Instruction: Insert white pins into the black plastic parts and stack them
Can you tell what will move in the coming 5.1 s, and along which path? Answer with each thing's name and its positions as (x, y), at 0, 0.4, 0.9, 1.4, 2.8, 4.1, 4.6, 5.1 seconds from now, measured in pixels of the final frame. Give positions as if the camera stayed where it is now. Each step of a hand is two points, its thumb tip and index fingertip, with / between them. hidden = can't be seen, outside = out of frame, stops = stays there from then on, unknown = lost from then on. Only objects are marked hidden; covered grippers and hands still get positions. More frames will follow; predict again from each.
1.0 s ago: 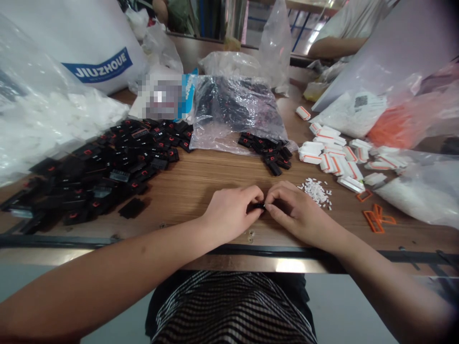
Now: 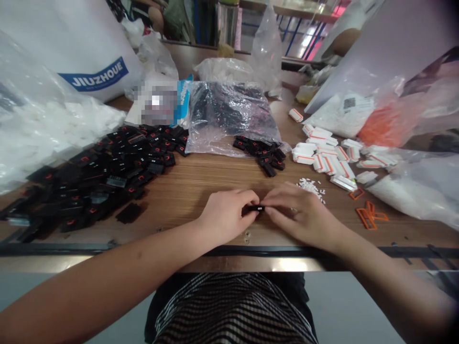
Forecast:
black plastic part: (270, 171) (271, 173) (250, 174) (254, 192) (252, 195) (255, 194) (255, 194) (251, 196)
left hand: (253, 211)/(255, 207) (256, 218)/(256, 213) (250, 180)/(252, 173) (251, 195)/(256, 188) (250, 199)/(251, 196) stops
right hand: (271, 208)/(261, 206) (268, 177)/(274, 178) (250, 182)/(249, 177) (326, 189)/(325, 193) (261, 194)/(263, 198) (324, 183)/(321, 187) (326, 183)/(324, 187) (259, 194)/(260, 197)

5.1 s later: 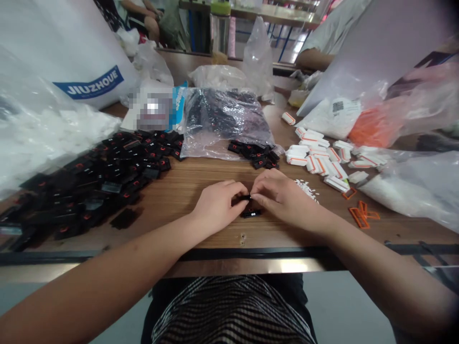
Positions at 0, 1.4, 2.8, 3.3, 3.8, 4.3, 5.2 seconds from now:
black plastic part: hidden hidden (235, 173) (238, 182) (239, 188) (240, 191) (243, 191)
left hand: (245, 202)/(246, 199) (244, 202)/(246, 199) (240, 172)/(238, 164) (237, 187)/(246, 174) (239, 192)/(246, 184) (240, 195)/(243, 189) (242, 196)/(242, 192)
right hand: (253, 196)/(255, 199) (257, 203)/(256, 207) (241, 176)/(226, 167) (297, 175)/(292, 178) (321, 204)/(318, 205) (321, 204)/(320, 205) (252, 188)/(252, 193)

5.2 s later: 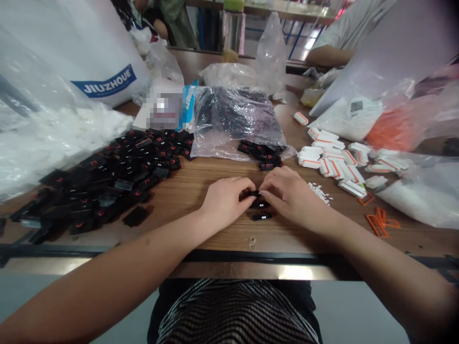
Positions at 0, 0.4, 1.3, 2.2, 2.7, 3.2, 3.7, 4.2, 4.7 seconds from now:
black plastic part: hidden hidden hidden hidden hidden (278, 163) (280, 164) (293, 168) (286, 240)
left hand: (252, 198)/(252, 194) (252, 198)/(252, 193) (252, 197)/(251, 194) (251, 197)/(253, 194) (252, 198)/(252, 194) (252, 197)/(253, 195) (250, 196)/(251, 193) (246, 188)/(251, 184) (283, 254)/(290, 244)
right hand: (263, 191)/(263, 195) (262, 192)/(261, 197) (335, 198)/(336, 203) (262, 190)/(262, 195) (261, 191)/(259, 196) (274, 178)/(268, 183) (279, 170)/(278, 163) (291, 174)/(287, 164) (290, 239)/(284, 236)

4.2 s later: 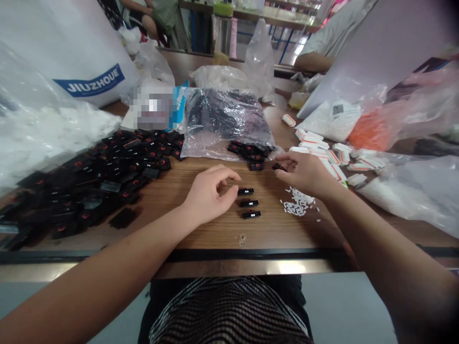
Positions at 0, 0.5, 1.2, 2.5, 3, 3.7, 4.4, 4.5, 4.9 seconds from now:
black plastic part: (280, 167) (272, 235) (258, 239) (252, 235) (249, 234) (253, 233) stops
left hand: (235, 187)/(241, 183) (270, 249)/(277, 239) (248, 240)/(257, 238) (245, 239)/(251, 237) stops
right hand: (279, 173)/(275, 163) (278, 235)/(272, 232) (316, 213)/(310, 211) (265, 235)/(262, 236) (262, 237)/(255, 238) (322, 221)/(320, 221) (323, 219)/(321, 222) (324, 220)/(321, 223) (290, 228)/(290, 231)

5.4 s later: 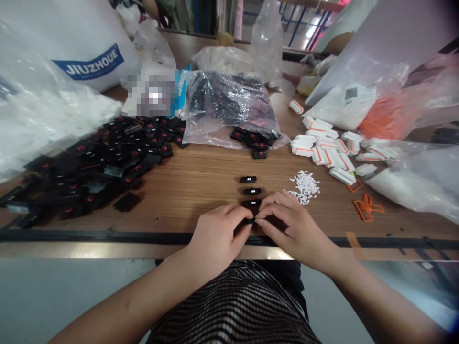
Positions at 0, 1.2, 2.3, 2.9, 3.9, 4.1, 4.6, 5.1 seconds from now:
black plastic part: (250, 221) (256, 222) (253, 210) stops
black plastic part: (260, 154) (260, 153) (247, 166) stops
left hand: (246, 224)/(252, 221) (250, 235)/(255, 226) (244, 170)/(246, 166) stops
right hand: (261, 220)/(260, 223) (265, 160)/(262, 154) (321, 191)/(319, 193) (333, 193)/(323, 191) (326, 188)/(323, 189) (327, 187)/(320, 186) (326, 189)/(326, 193) (272, 165)/(273, 169)

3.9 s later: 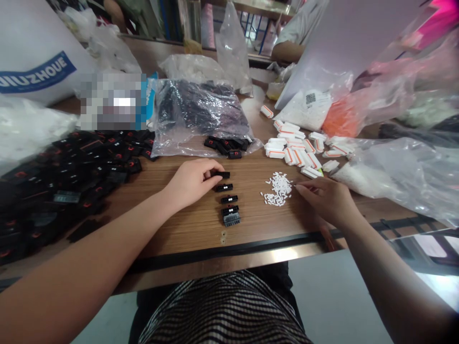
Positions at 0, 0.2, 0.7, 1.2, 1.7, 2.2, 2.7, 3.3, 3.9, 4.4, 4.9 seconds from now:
right hand: (299, 187)/(297, 188) (300, 186)/(295, 185) (299, 188)/(300, 191) (245, 172)/(247, 175) (227, 172)/(227, 175) (230, 175)/(226, 177) (282, 163)/(284, 169) (295, 174)/(297, 181) (293, 173)/(300, 184) (295, 178)/(294, 181) (292, 179)/(292, 183)

